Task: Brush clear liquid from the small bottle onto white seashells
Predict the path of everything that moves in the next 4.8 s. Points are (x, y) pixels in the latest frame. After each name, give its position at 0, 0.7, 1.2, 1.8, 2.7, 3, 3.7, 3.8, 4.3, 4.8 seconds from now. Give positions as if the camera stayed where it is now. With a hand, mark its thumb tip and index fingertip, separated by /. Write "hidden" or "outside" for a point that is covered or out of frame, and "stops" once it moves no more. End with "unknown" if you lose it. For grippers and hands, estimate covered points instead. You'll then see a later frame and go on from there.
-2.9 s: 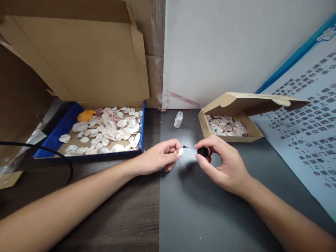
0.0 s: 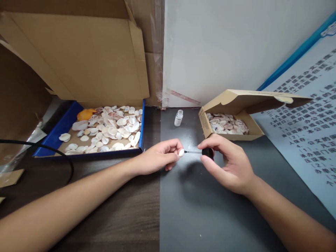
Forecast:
left hand: (184, 156)/(180, 156) (185, 157)/(180, 156) (188, 156)/(181, 157) (188, 156)/(181, 157) (188, 156)/(181, 157) (187, 155)/(181, 155) (186, 154)/(180, 152) (186, 154)/(181, 153) (187, 154)/(181, 154) (183, 152)/(178, 149)

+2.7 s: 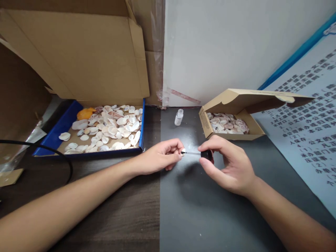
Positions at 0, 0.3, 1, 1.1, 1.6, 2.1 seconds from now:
left hand: (188, 155)/(181, 156) (188, 155)/(181, 154) (186, 153)/(180, 152) (187, 153)/(181, 153) (187, 153)/(181, 153) (184, 151)/(178, 149)

